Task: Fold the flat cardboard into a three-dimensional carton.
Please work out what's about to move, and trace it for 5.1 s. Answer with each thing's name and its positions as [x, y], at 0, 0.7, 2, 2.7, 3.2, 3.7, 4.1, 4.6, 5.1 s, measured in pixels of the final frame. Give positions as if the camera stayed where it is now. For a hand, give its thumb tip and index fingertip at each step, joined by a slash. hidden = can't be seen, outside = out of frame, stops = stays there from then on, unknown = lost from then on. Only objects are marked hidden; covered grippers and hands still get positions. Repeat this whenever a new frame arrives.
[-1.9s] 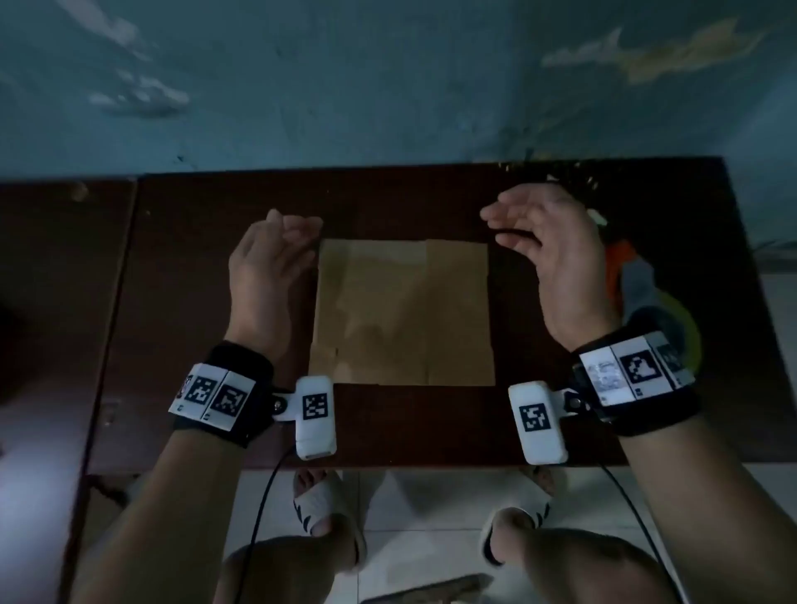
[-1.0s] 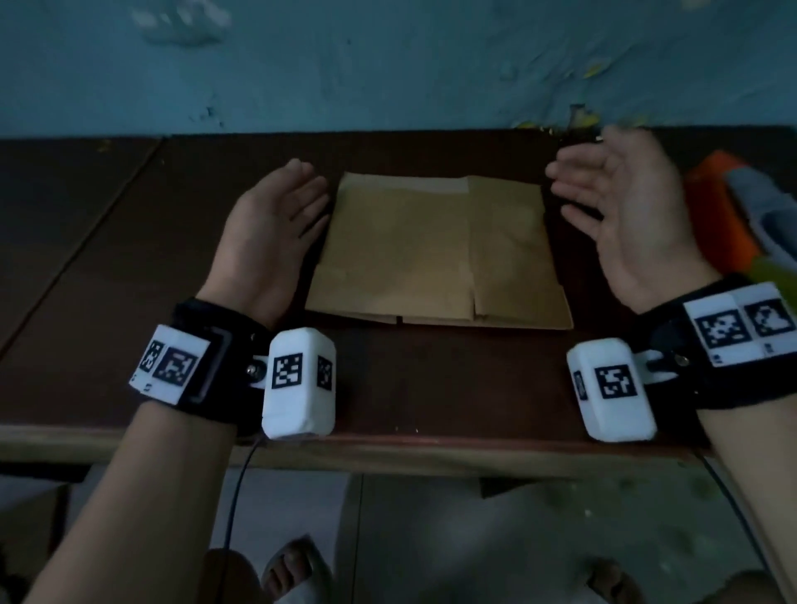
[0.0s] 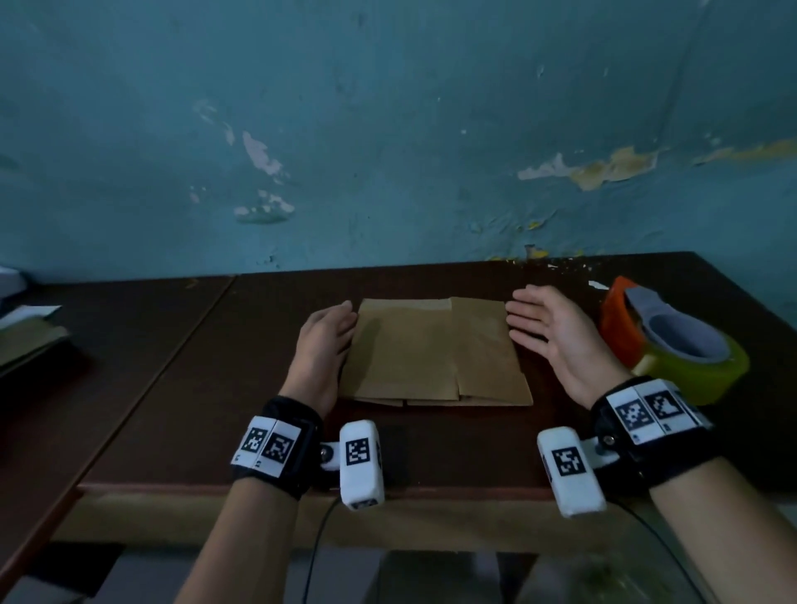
brown cardboard carton: [435, 352] [442, 347] [437, 311] [448, 309] stops
left hand: [350, 306]/[350, 304] [380, 315]/[365, 301] [345, 248]/[360, 219] [376, 254]/[395, 239] [381, 262]/[396, 247] [385, 255]/[418, 229] [392, 260]/[430, 242] [401, 280]/[414, 253] [400, 288]/[410, 250]
right hand: [524, 289]/[512, 292] [510, 292]/[496, 296] [537, 254]/[503, 233] [545, 229]/[513, 228] [527, 244]/[515, 231] [526, 247]/[512, 239] [522, 242]/[512, 238] [527, 238]/[508, 237] [537, 234]/[511, 236]

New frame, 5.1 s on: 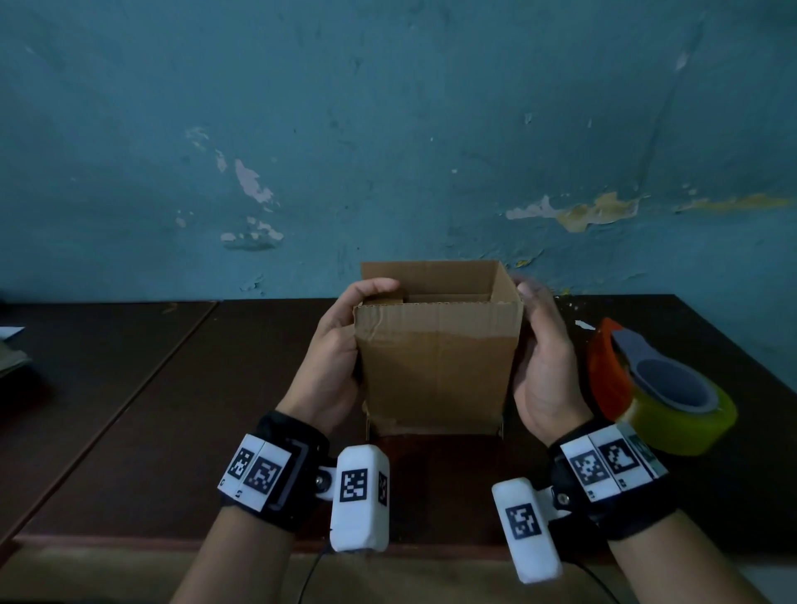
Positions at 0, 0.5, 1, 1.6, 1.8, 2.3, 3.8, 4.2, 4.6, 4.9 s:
left hand: [386, 326]/[398, 288] [390, 326]/[399, 283] [398, 326]/[400, 282] [398, 319]/[403, 282] [397, 319]/[404, 287] [377, 291]/[406, 292] [394, 323]/[371, 273] [392, 316]/[371, 299] [381, 311]/[372, 308] [383, 318]/[386, 290]
right hand: [526, 281]/[499, 278] [520, 276]/[496, 276] [505, 285]/[495, 278] [483, 312]/[491, 280] [482, 319]/[491, 280] [483, 320]/[489, 281] [474, 318]/[486, 264] [475, 321]/[475, 299] [479, 310]/[476, 307] [480, 315]/[475, 308]

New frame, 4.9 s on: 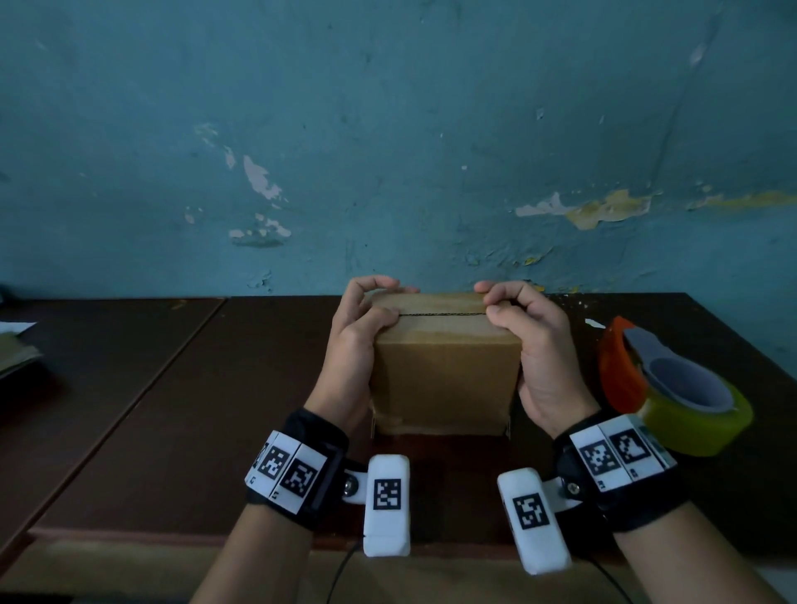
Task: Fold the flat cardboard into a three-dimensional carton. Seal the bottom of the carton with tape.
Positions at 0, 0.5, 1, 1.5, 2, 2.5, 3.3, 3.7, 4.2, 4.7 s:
brown cardboard carton: [445, 362] [445, 362] [446, 363] [444, 362] [454, 362] [460, 368] [472, 368] [471, 371] [466, 368] [443, 389]
orange tape dispenser with yellowish tape roll: [674, 385] [674, 385] [674, 385] [671, 383] [584, 274] [511, 236] [453, 246] [464, 255] [467, 252] [452, 263]
left hand: [394, 315]/[397, 287] [398, 316]/[413, 309] [399, 313]/[412, 306] [398, 311]/[413, 305] [405, 312]/[418, 307] [410, 314]/[423, 314] [419, 316]/[433, 307] [418, 315]/[431, 307] [392, 300]/[409, 304] [367, 301]/[375, 315]
right hand: [493, 312]/[488, 305] [494, 316]/[486, 311] [600, 297]/[606, 285] [601, 388]/[672, 370] [617, 238]/[603, 261] [605, 179]/[564, 208] [494, 280]/[497, 255] [508, 291]/[499, 260] [506, 291]/[499, 260] [497, 298]/[487, 270]

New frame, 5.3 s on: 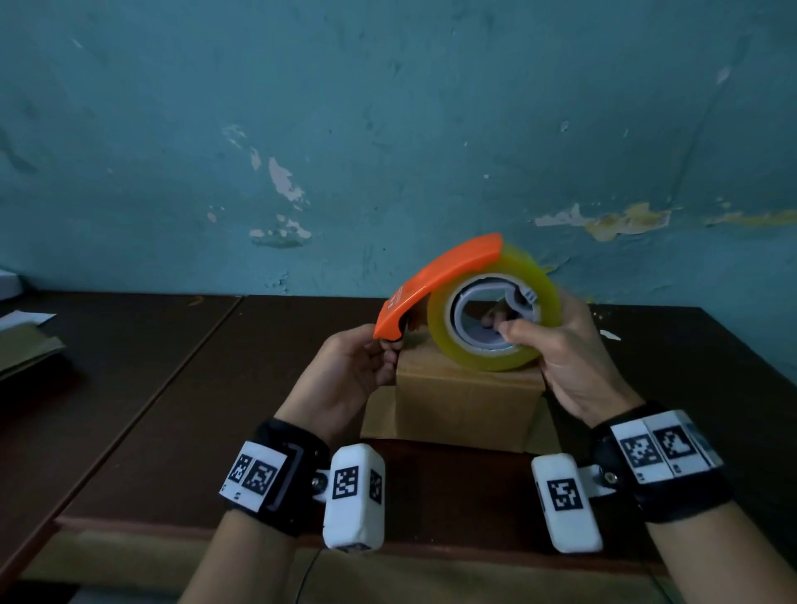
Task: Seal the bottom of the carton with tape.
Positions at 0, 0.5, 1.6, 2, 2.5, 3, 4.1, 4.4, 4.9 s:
orange tape dispenser with yellowish tape roll: [478, 301] [471, 310] [463, 307] stops
left hand: [392, 336]/[396, 340] [376, 343]/[384, 345] [350, 370]/[347, 379] [381, 384]/[377, 394] [385, 392]/[387, 402] [391, 388]/[383, 385] [442, 397]/[433, 328] [456, 373]/[431, 313] [453, 375]/[435, 323]
right hand: [499, 329]/[492, 302] [491, 338]/[484, 307] [486, 336]/[481, 304] [486, 336]/[481, 305] [489, 336]/[483, 307] [492, 336]/[483, 308] [490, 336]/[482, 308] [491, 334]/[483, 307] [469, 335]/[480, 295]

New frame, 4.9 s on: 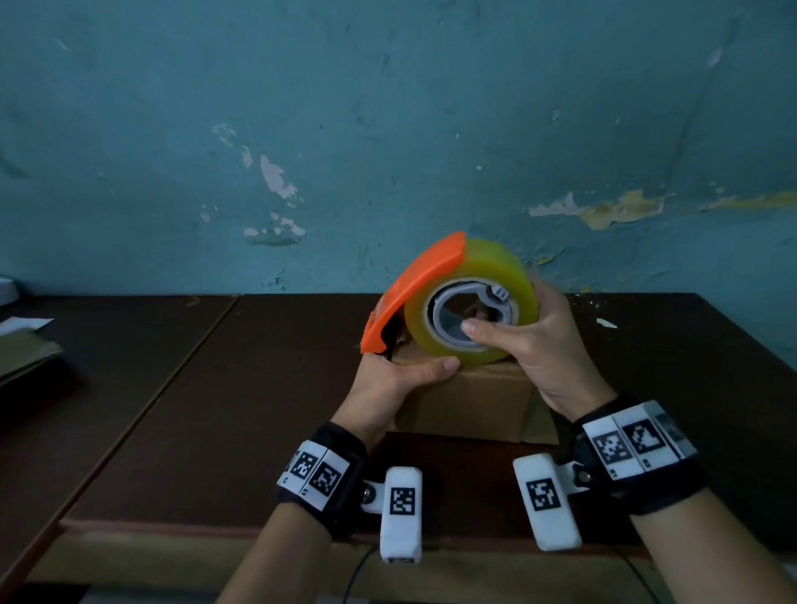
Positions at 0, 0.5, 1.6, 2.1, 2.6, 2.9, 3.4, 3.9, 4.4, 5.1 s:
orange tape dispenser with yellowish tape roll: [457, 298] [472, 298] [520, 294] [518, 296] [515, 296] [514, 295] [520, 293] [515, 296] [554, 292] [547, 294]
left hand: [449, 367]/[430, 316] [447, 365]/[419, 319] [452, 365]/[425, 312] [428, 332]/[426, 313] [415, 326]/[421, 317] [420, 337]/[430, 314] [424, 329]/[430, 316] [464, 382]/[434, 315] [458, 385]/[430, 322] [446, 343]/[435, 323]
right hand: [463, 327]/[474, 287] [491, 322]/[491, 279] [541, 320]/[535, 276] [537, 312]/[529, 269] [529, 311]/[526, 271] [532, 318]/[545, 271] [523, 316]/[536, 284] [525, 324]/[523, 305] [563, 311]/[572, 280] [562, 311]/[563, 270]

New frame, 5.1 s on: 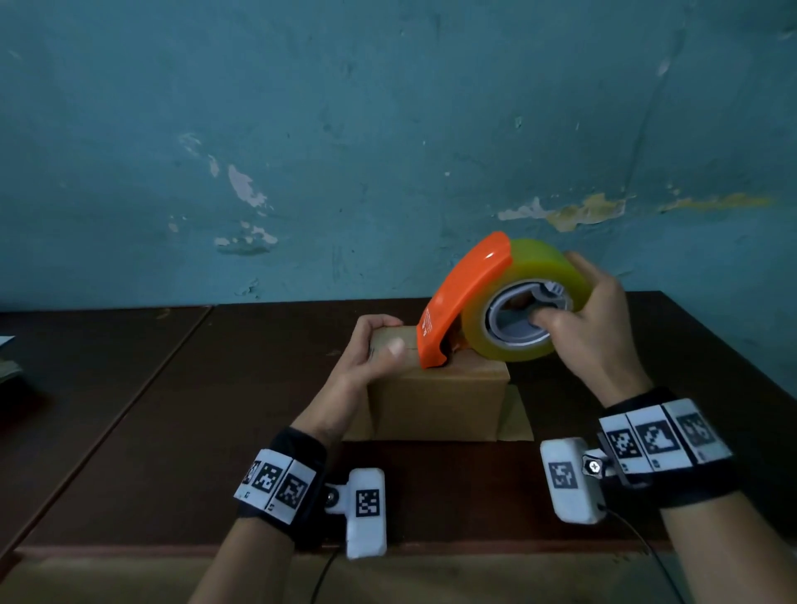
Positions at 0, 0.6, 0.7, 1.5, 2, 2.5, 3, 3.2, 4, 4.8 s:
brown cardboard carton: [437, 384] [440, 382] [439, 381] [439, 381] [439, 382] [442, 384] [441, 383] [440, 383] [411, 380] [411, 380]
orange tape dispenser with yellowish tape roll: [511, 298] [514, 298] [513, 296] [512, 297] [513, 297] [564, 296] [564, 299] [563, 300] [533, 308] [535, 310]
left hand: [412, 349]/[405, 329] [411, 337]/[407, 310] [419, 334]/[410, 314] [423, 330]/[408, 324] [418, 329]/[408, 327] [419, 332]/[409, 329] [430, 333]/[408, 327] [435, 340]/[409, 328] [408, 334]/[420, 319] [420, 343]/[429, 310]
right hand: [526, 313]/[524, 274] [526, 314]/[538, 282] [529, 312]/[549, 273] [510, 311]/[516, 286] [513, 322]/[518, 291] [576, 311]/[579, 285] [581, 320]/[589, 287] [582, 326]/[594, 294] [549, 335]/[562, 299] [550, 335]/[565, 304]

